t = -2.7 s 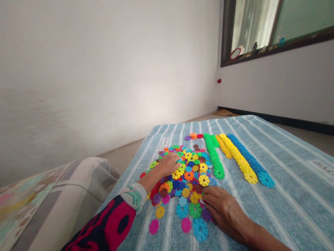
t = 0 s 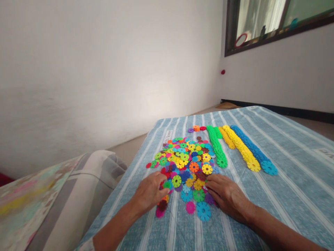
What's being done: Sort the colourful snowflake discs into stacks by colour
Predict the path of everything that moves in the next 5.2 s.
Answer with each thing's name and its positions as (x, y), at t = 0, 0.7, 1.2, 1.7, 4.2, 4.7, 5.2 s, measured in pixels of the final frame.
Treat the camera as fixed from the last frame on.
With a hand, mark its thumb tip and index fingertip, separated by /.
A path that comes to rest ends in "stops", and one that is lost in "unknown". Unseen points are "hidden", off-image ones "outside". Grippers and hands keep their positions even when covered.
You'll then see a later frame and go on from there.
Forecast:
orange snowflake disc: (165, 199) (166, 195) (182, 175) hidden hidden hidden hidden
orange snowflake disc: (194, 167) (194, 167) (194, 167) (196, 167) (197, 128) stops
left hand: (167, 191)/(167, 189) (165, 197)/(165, 198) (181, 177)/(182, 174) (195, 170)/(195, 166) (197, 131)/(196, 129) (196, 126)/(195, 124) (193, 125)/(191, 126)

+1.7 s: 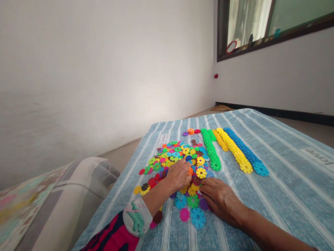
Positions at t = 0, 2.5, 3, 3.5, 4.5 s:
orange snowflake disc: (190, 172) (192, 131) stops
left hand: (189, 175)/(190, 171) (192, 134)/(191, 133) (191, 130)/(189, 128) (188, 129)/(186, 130) (161, 170)/(162, 171)

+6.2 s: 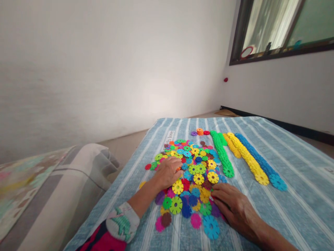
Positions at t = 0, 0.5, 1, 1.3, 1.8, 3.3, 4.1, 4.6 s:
left hand: (181, 171)/(181, 171) (172, 162)/(175, 162) (175, 163)/(179, 165) (182, 167)/(184, 167) (189, 174)/(190, 176) (189, 173)/(193, 170) (194, 179)/(197, 177) (193, 176)/(192, 179)

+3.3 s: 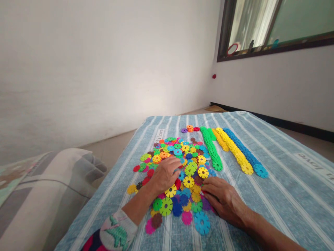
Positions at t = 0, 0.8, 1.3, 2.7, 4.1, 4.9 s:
left hand: (180, 172)/(183, 168) (185, 177)/(188, 175) (183, 174)/(183, 177) (173, 160)/(176, 156) (180, 150)/(182, 150) (171, 157)/(169, 162)

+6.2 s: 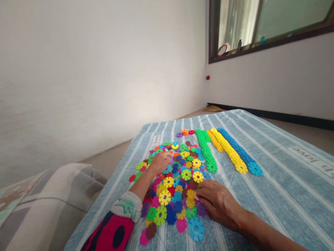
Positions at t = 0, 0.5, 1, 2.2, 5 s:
left hand: (168, 160)/(173, 159) (176, 153)/(177, 154) (191, 160)/(189, 161) (192, 152)/(190, 155) (175, 136)/(176, 136)

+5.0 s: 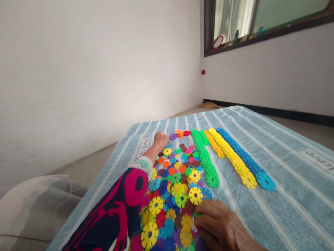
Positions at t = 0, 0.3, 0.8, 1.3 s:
left hand: (168, 140)/(169, 139) (156, 150)/(158, 151) (151, 180)/(155, 176) (142, 179)/(147, 176)
right hand: (198, 228)/(198, 233) (200, 231)/(196, 236) (201, 233)/(196, 238) (201, 237)/(196, 234)

